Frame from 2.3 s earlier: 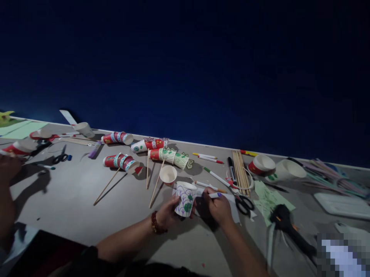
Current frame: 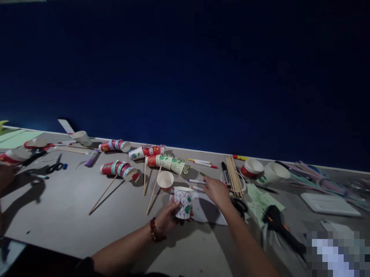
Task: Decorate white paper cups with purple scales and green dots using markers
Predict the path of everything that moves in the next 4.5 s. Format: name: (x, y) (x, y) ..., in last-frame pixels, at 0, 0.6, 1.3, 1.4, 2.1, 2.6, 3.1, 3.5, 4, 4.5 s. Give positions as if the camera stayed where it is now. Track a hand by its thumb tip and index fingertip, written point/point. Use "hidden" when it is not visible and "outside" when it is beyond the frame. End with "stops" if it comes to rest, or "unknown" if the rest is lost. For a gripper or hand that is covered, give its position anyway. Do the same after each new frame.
white marker with green tip and end: (203, 175) (203, 175) (203, 175) (203, 175) (203, 175) (203, 175) (203, 175) (209, 175) (209, 181) (209, 186)
left hand: (180, 202)/(186, 200) (183, 207)/(188, 194) stops
right hand: (206, 185)/(204, 183) (206, 171)/(204, 171) (215, 171)/(213, 172) (213, 173)/(212, 174) (209, 176)/(207, 175) (208, 184)/(206, 184) (213, 172)/(211, 174) (211, 178)/(211, 178) (206, 177)/(201, 174) unknown

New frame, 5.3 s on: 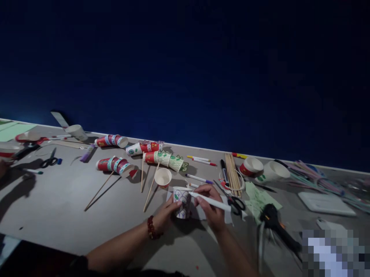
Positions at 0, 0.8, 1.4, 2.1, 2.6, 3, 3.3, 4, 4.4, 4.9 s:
left hand: (182, 201)/(186, 189) (186, 211)/(184, 194) stops
right hand: (199, 196)/(197, 195) (198, 203)/(195, 204) (196, 202)/(193, 202) (198, 202)/(196, 205) (196, 202)/(194, 203) (196, 202)/(194, 204) (196, 202)/(194, 203) (197, 202)/(194, 203) stops

